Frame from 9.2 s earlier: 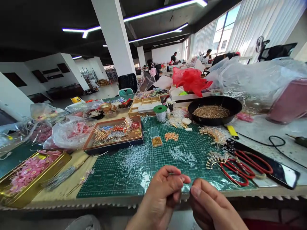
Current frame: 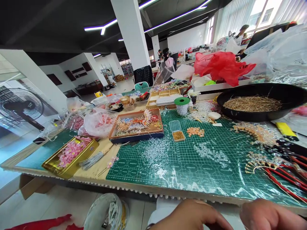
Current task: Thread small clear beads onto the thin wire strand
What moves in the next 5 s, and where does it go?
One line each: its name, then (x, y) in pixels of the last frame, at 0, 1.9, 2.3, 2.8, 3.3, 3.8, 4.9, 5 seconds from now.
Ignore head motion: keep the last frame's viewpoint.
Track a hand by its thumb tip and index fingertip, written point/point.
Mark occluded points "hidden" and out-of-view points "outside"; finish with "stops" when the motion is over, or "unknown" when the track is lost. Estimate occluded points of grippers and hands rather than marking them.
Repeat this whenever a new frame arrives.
beaded wire ornament: hidden (198, 208) (196, 206) (199, 207) (210, 228) (218, 224) outside outside

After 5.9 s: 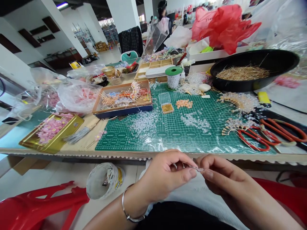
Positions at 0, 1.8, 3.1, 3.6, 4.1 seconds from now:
beaded wire ornament: (198, 169) (200, 175) (199, 177) (195, 178) (194, 178)
left hand: (200, 173)/(199, 171) (200, 173)/(195, 173) (201, 176)/(197, 176) (196, 178)/(196, 178) (198, 179)/(196, 178)

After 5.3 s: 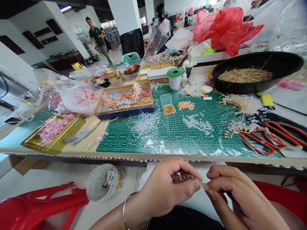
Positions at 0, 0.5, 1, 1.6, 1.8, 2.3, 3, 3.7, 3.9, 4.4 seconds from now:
beaded wire ornament: (201, 183) (201, 184) (201, 183) (202, 184) (201, 185) (190, 180) (200, 209) (187, 169) (189, 167) (191, 169)
left hand: (210, 188)/(202, 185) (208, 187)/(202, 180) (207, 189)/(203, 180) (209, 188)/(204, 184) (207, 186)/(204, 183) (208, 194)/(202, 195) (208, 207)/(206, 208) (193, 170)/(193, 169) (192, 168)/(192, 163) (191, 166)/(189, 165)
right hand: (211, 191)/(211, 193) (210, 193)/(211, 200) (207, 192)/(209, 194) (204, 192)/(209, 201) (196, 191)/(202, 193) (207, 189)/(191, 178) (203, 179)/(204, 185) (193, 170)/(197, 197) (197, 170)/(204, 195) (197, 173)/(198, 190)

